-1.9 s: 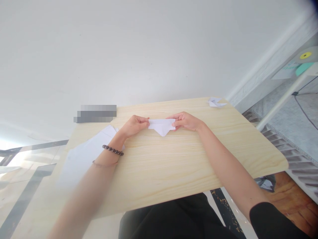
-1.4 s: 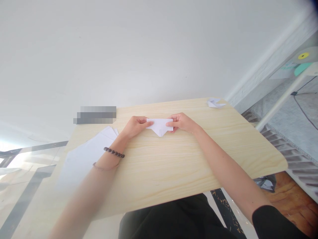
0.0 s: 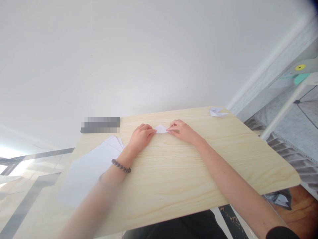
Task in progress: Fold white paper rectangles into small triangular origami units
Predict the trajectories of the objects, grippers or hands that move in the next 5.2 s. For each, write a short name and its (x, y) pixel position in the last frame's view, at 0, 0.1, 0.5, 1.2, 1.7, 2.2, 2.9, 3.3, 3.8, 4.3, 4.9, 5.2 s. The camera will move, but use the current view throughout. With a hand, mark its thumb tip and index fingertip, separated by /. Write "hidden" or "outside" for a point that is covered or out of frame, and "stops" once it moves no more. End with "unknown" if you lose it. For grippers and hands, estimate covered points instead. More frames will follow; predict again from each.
right hand: (171, 132)/(166, 132) (172, 131)/(167, 130) (171, 128)/(165, 130) (169, 130)/(165, 130) (166, 131)/(164, 129) (166, 130)/(165, 130) (167, 130)/(165, 130) (166, 130)/(165, 128) (162, 132)/(165, 125) (175, 131)/(169, 122) (167, 133)/(165, 130) (166, 132)/(163, 131)

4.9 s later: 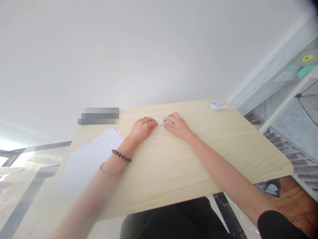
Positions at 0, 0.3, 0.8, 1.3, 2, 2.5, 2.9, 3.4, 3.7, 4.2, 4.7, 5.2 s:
right hand: (166, 125)/(164, 122) (165, 125)/(162, 123) (160, 126)/(159, 126) (163, 124)/(161, 126) (166, 123)/(165, 124) (160, 125)/(159, 126) (164, 123)/(162, 124) (167, 121)/(165, 123) (173, 117)/(171, 118) (164, 124)/(162, 126) (173, 119)/(171, 120) (168, 127)/(162, 121)

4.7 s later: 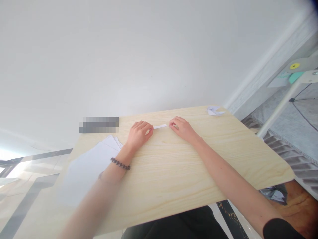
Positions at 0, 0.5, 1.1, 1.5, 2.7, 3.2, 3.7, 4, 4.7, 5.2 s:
folded white paper triangle: (159, 127) (159, 128) (160, 130) (159, 134) (158, 129) (159, 129) (156, 127) (156, 126) (156, 129) (157, 130)
left hand: (152, 129)/(153, 131) (151, 129)/(152, 130) (156, 133)/(157, 131) (154, 133)/(157, 130) (154, 133)/(155, 124) (154, 131)/(154, 131) (155, 132)/(155, 126) (155, 130)/(155, 126) (156, 132)/(158, 128) (156, 132)/(158, 130)
right hand: (172, 126)/(170, 127) (167, 134)/(161, 127) (167, 129)/(161, 131) (169, 129)/(161, 130) (165, 131)/(164, 131) (164, 131)/(165, 129) (167, 125)/(166, 123) (165, 128)/(161, 126) (164, 130)/(160, 127) (164, 130)/(162, 132)

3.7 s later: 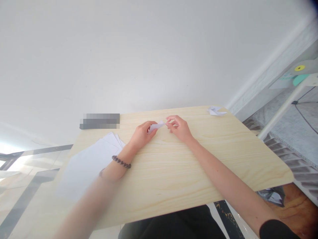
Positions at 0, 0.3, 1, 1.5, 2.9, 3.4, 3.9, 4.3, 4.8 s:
folded white paper triangle: (158, 125) (157, 124) (157, 127) (158, 128) (159, 123) (158, 127) (154, 132) (153, 134) (154, 136)
left hand: (157, 130)/(157, 124) (156, 128)/(156, 124) (158, 130)/(159, 126) (157, 130)/(160, 128) (154, 126)/(155, 121) (158, 128)/(159, 126) (159, 128)/(159, 128) (158, 127)/(159, 129) (160, 130)/(158, 132)
right hand: (168, 124)/(167, 122) (166, 127)/(162, 124) (165, 128)/(161, 125) (165, 129)/(163, 130) (167, 124)/(166, 125) (165, 127)/(163, 127) (164, 129)/(161, 129) (165, 131)/(160, 130) (165, 132)/(164, 131)

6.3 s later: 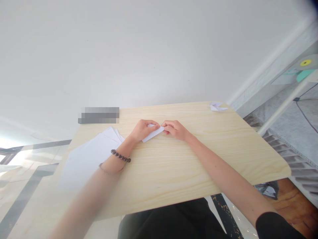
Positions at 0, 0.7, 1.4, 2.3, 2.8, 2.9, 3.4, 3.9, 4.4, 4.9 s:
folded white paper triangle: (154, 132) (153, 133) (154, 132) (154, 132) (154, 132) (154, 132) (160, 119) (161, 120) stops
left hand: (160, 126)/(159, 129) (160, 126)/(159, 129) (160, 126)/(159, 128) (160, 125)/(159, 128) (159, 126)/(159, 129) (159, 126)/(159, 128) (157, 122)/(155, 119) (156, 121)/(151, 118) (157, 122)/(153, 119) (157, 122)/(154, 120)
right hand: (165, 128)/(165, 133) (164, 127)/(166, 132) (165, 127)/(166, 132) (166, 126)/(168, 131) (166, 127)/(168, 132) (167, 127)/(168, 132) (170, 119)/(170, 124) (168, 122)/(168, 120) (166, 124)/(166, 122) (166, 124)/(165, 122)

